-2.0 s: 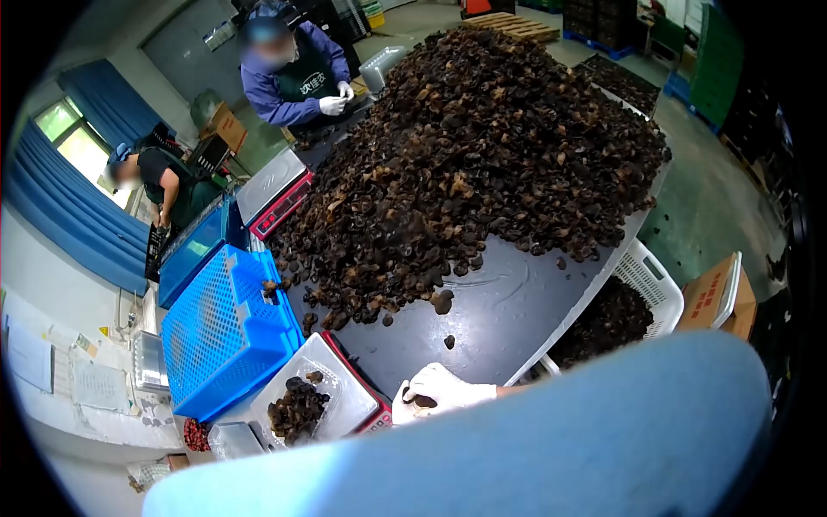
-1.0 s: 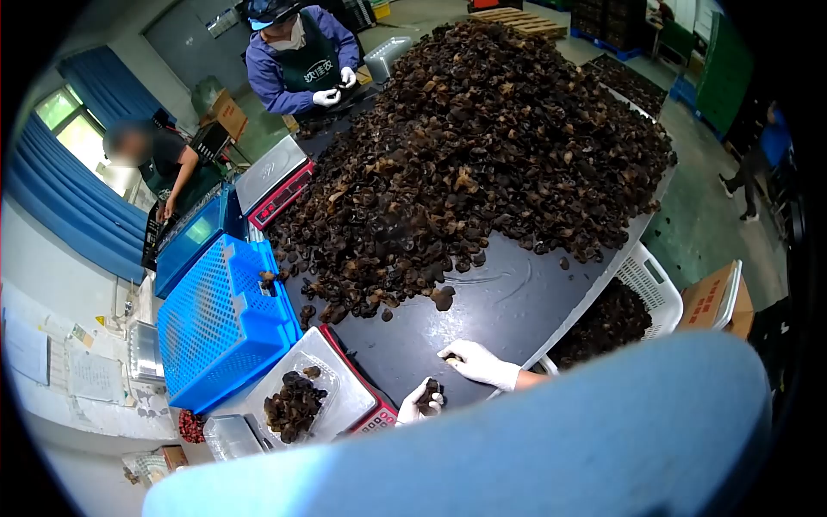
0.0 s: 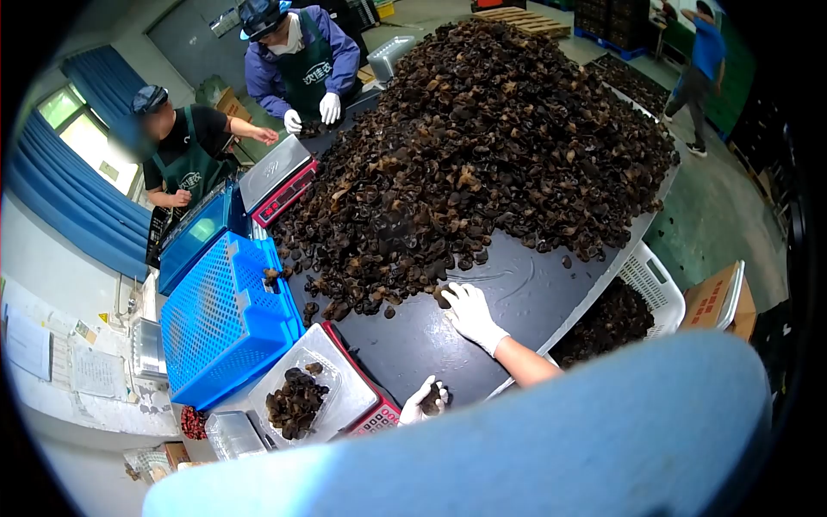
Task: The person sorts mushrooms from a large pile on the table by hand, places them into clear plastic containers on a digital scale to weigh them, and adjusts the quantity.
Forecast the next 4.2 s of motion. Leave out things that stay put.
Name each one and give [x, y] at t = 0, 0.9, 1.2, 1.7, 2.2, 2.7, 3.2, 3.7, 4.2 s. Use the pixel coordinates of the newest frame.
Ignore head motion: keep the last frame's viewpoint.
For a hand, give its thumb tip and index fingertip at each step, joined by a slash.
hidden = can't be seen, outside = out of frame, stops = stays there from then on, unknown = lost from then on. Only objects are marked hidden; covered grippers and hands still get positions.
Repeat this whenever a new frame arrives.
clear plastic container of mushrooms: [297, 401] [297, 401] [297, 401] [297, 401] [297, 401] [297, 401] [292, 396] [239, 338] [181, 319]
small handful of dark mushrooms: [433, 399] [426, 393] [413, 403] hidden hidden hidden hidden hidden hidden
round brown mushroom piece: [442, 296] [421, 371] hidden hidden hidden hidden hidden hidden hidden
left hand: [427, 386]/[431, 375] [405, 376]/[427, 373] [403, 384]/[412, 384] [323, 375]/[309, 360] [243, 432]/[230, 421] [287, 448]/[270, 439] [277, 437]/[269, 429] [222, 387]/[216, 380] [198, 380]/[188, 377]
right hand: [447, 312]/[445, 291] [434, 370]/[429, 371] [427, 395]/[415, 384] [427, 383]/[418, 374] [425, 377]/[416, 371] [341, 373]/[334, 357] [317, 367]/[311, 358] [246, 315]/[246, 312] [275, 310]/[277, 313]

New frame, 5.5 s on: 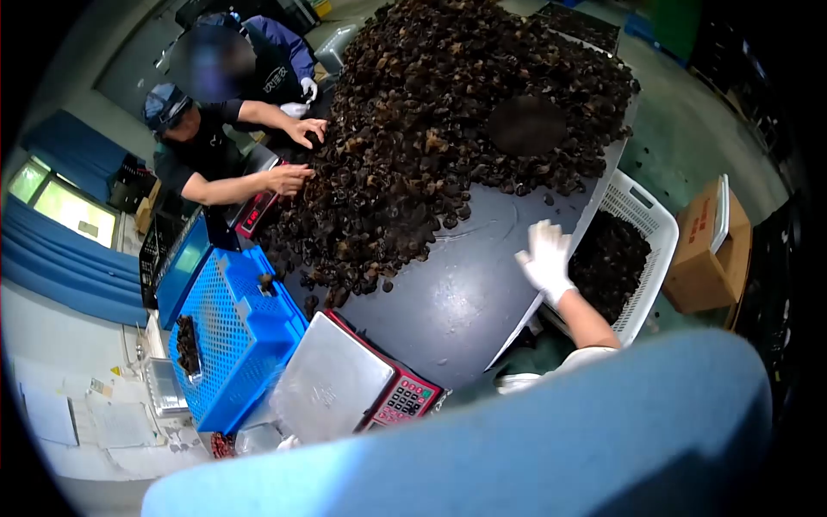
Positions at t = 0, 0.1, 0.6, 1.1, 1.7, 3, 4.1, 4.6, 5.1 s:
bunch of dark mushrooms: hidden hidden hidden [445, 249] [445, 249] [446, 293] [458, 289] stops
few brown mushroom scraps: hidden hidden hidden hidden hidden hidden [461, 246] [508, 237] hidden
left hand: [316, 427]/[305, 423] [327, 429]/[315, 423] [394, 352]/[373, 336] [386, 269]/[365, 261] [405, 289]/[386, 276] [438, 341]/[414, 329] [455, 310]/[449, 304] [454, 311]/[433, 298] [476, 343]/[432, 315]
right hand: [521, 254]/[538, 224] [564, 234]/[587, 214] [411, 243]/[402, 221] [449, 218]/[439, 196] [463, 236]/[452, 214] [459, 307]/[454, 305] [456, 249]/[448, 255] [518, 223]/[502, 238] [495, 258]/[485, 244]

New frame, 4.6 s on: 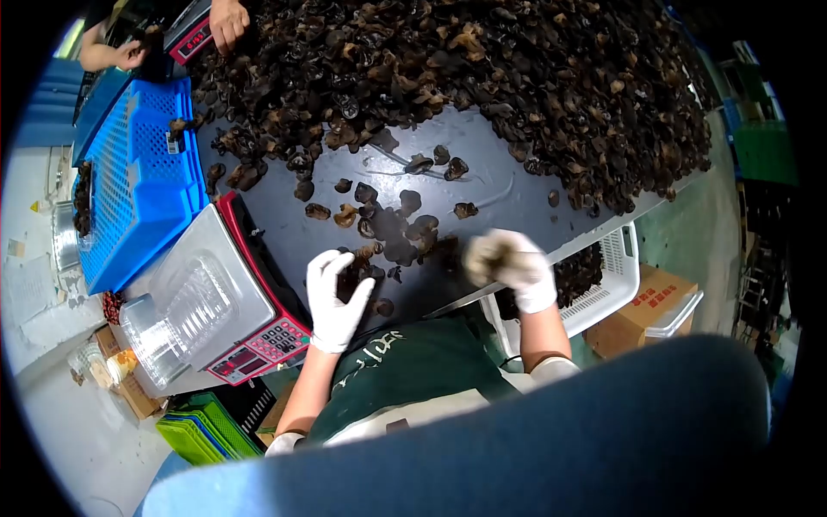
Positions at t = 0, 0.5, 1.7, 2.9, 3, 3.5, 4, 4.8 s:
bunch of dark mushrooms: [394, 235] [394, 235] [394, 235] [394, 235] [394, 235] [394, 235] [373, 246] [374, 238]
left hand: [370, 283]/[351, 259] [382, 313]/[345, 261] [322, 253]/[311, 235] [363, 201]/[357, 181] [358, 211]/[356, 198] [371, 199]/[367, 176] [353, 271]/[334, 237] [386, 245]/[363, 212]
right hand: [514, 254]/[480, 256] [455, 239]/[453, 219] [460, 206]/[464, 199] [443, 164]/[440, 151] [449, 160]/[447, 151] [434, 167]/[441, 139] [409, 286]/[399, 257] [379, 245]/[367, 207]

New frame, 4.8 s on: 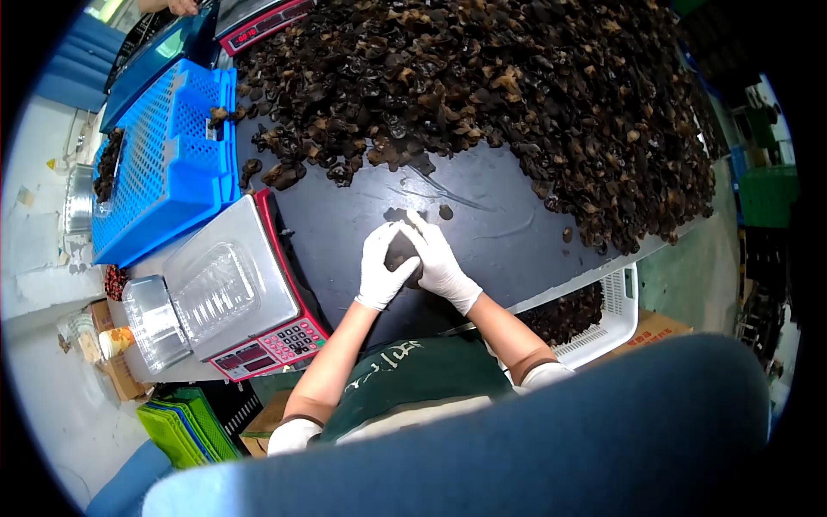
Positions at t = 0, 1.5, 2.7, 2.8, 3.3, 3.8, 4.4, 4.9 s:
bunch of dark mushrooms: [402, 253] [201, 298] [217, 289] stops
left hand: [416, 260]/[398, 226] [206, 308]/[177, 292] [387, 261]/[386, 235] [381, 259]/[371, 231] [411, 326]/[417, 308] [238, 314]/[233, 310] [186, 306]/[188, 293] [182, 340]/[175, 327]
right hand: [408, 260]/[404, 222] [229, 315]/[197, 276] [432, 245]/[429, 230] [439, 233]/[433, 224] [435, 251]/[430, 247] [341, 274]/[334, 268] [201, 317]/[175, 297] [272, 187]/[268, 162]

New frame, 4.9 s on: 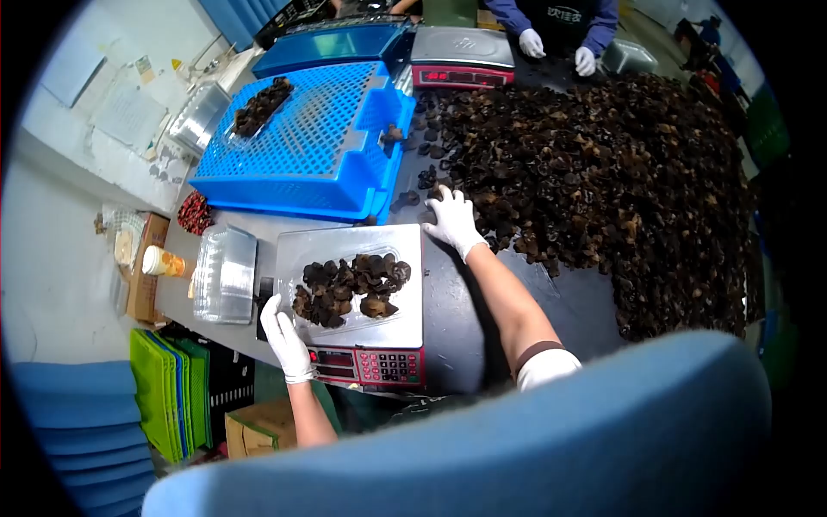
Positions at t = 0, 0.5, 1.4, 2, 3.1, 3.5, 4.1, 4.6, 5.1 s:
clump of dark mushrooms: [437, 196] [506, 282] [493, 314] [490, 331] [491, 326] stops
left hand: [280, 313]/[277, 298] [422, 338]/[428, 323] [480, 310]/[479, 299] [489, 345]/[491, 316] [503, 337]/[503, 301] [457, 344]/[456, 325] [351, 314]/[344, 289] [314, 349]/[276, 326] [283, 347]/[257, 329]
right hand: [425, 226]/[430, 202] [504, 286]/[500, 286] [561, 311]/[565, 298] [507, 286]/[506, 263] [524, 270]/[530, 252] [513, 318]/[515, 303] [508, 347]/[510, 331] [508, 346]/[511, 331] [514, 331]/[519, 311]

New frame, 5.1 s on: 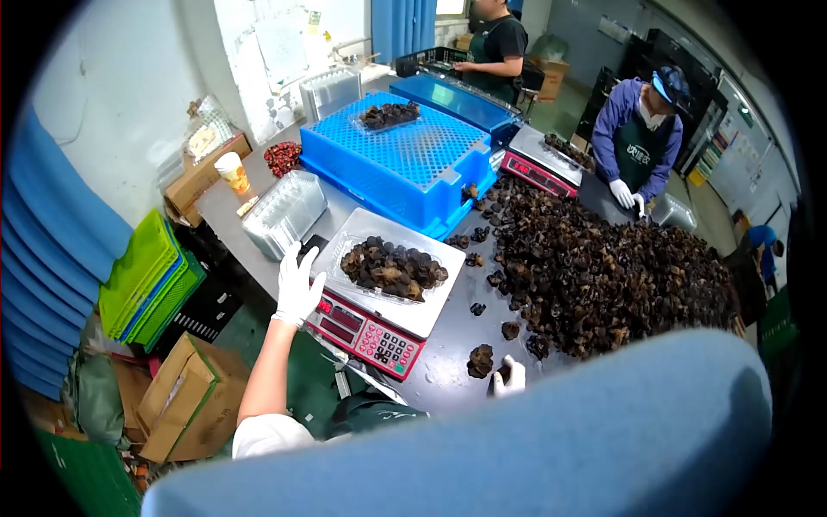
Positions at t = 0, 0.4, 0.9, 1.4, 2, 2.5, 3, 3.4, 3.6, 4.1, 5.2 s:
clear plastic container: [392, 269] [392, 269] [392, 269] [392, 253] [410, 157] [413, 135] stops
clear plastic container: hidden hidden hidden hidden hidden hidden hidden [310, 172] [382, 261] [401, 275] [409, 274]
clump of dark mushrooms: [481, 361] [481, 361] [481, 361] hidden hidden hidden [483, 359] [487, 342] [511, 327] [483, 309] [421, 279]
left hand: [322, 277]/[314, 249] [322, 260]/[319, 237] [330, 257]/[331, 237] [336, 243]/[341, 226] [369, 164]/[364, 154] [294, 212]/[290, 200] [282, 217]/[282, 218] [291, 205]/[292, 202] [348, 257]/[351, 255] [374, 297]/[377, 293] [402, 323]/[413, 317]
right hand: [495, 376]/[506, 359] [461, 343]/[466, 329] [400, 304]/[401, 288] [441, 273]/[445, 267] [452, 186]/[453, 186] [505, 338]/[503, 332] [476, 371]/[509, 361] [485, 341]/[493, 338] [502, 326]/[514, 320] [484, 305]/[489, 304] [515, 415]/[522, 408]

